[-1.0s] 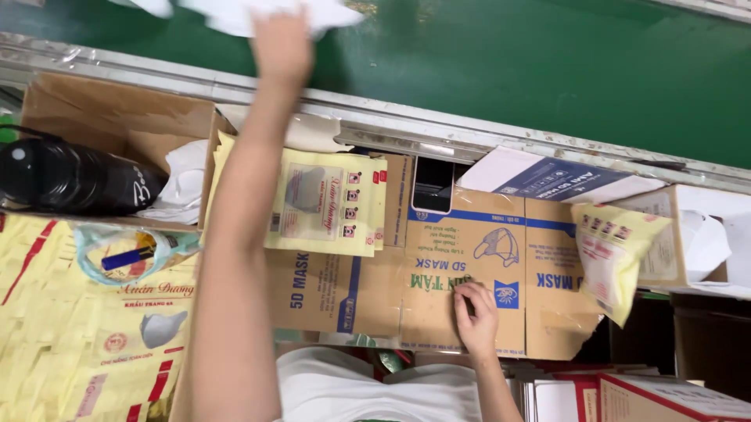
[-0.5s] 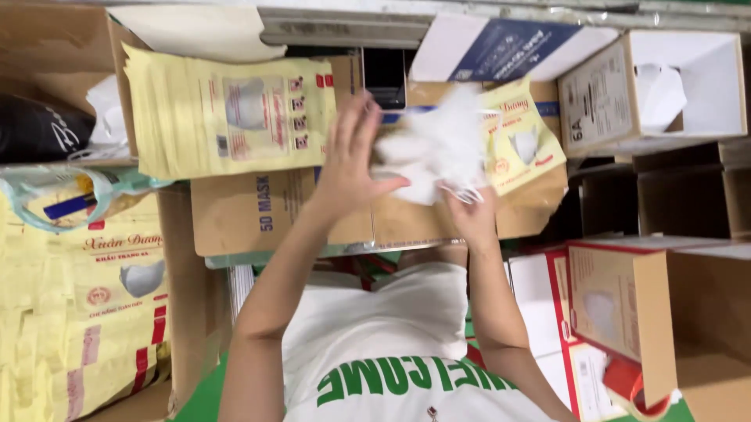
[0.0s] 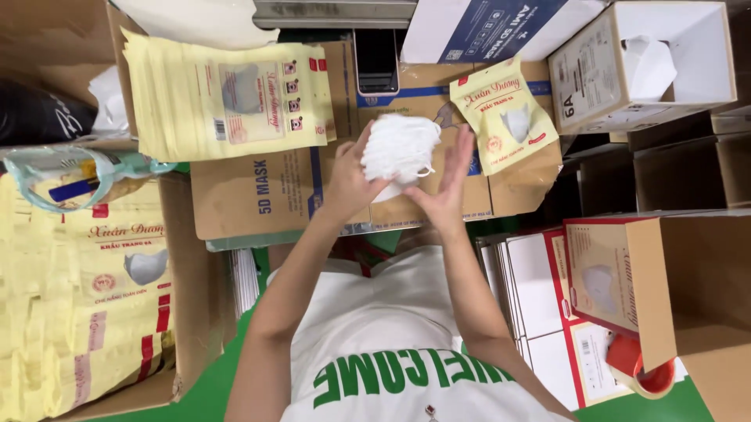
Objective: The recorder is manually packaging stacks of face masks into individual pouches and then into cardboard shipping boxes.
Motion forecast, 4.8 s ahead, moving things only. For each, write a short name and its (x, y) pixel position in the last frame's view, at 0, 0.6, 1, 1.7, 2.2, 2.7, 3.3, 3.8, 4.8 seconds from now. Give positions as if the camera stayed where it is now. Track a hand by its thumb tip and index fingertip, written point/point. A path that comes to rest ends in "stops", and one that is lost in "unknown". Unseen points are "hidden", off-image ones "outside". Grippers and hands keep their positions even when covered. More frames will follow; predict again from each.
stack of white face masks: (400, 149) (384, 145) (410, 151) (409, 161) (444, 159) (431, 178) hidden hidden hidden
yellow mask pouch: (258, 101) (258, 101) (253, 99) (335, 111) (395, 111) (378, 170) (403, 181) (411, 181) (556, 52)
yellow mask pouch: (505, 115) (505, 115) (505, 115) (505, 115) (505, 115) (505, 115) (505, 115) (505, 115) (595, 57)
left hand: (395, 176)/(373, 118) (382, 171)/(364, 134) (328, 123)/(316, 114) (364, 146)/(364, 128) (408, 167)/(404, 159) (413, 186)/(401, 170) (399, 155)/(397, 160) (422, 163)/(419, 156) (559, 92)/(541, 57)
right hand: (399, 190)/(456, 130) (393, 182)/(436, 131) (422, 170)/(430, 154) (415, 167)/(421, 151) (443, 158)/(461, 141) (428, 197)/(445, 145) (449, 189)/(451, 170) (438, 180)/(439, 175) (592, 94)/(601, 78)

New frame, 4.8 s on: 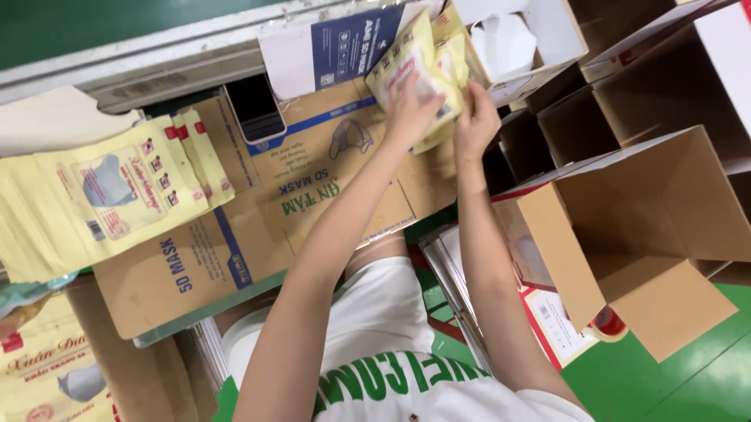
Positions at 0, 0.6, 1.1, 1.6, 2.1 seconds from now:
yellow mask pouch: (413, 77) (420, 78) (447, 101) stops
yellow mask pouch: (453, 68) (479, 84) stops
open cardboard box with red trim: (622, 229) (622, 229) (644, 234) (650, 245) (651, 264)
left hand: (443, 100)/(416, 72) (438, 127)/(411, 84) (369, 186)/(356, 148) (334, 215)/(324, 186) (299, 223)/(297, 211)
right hand: (469, 96)/(471, 81) (467, 203)/(472, 196) (562, 256)/(598, 239) (554, 247)/(573, 234) (346, 220)/(342, 209)

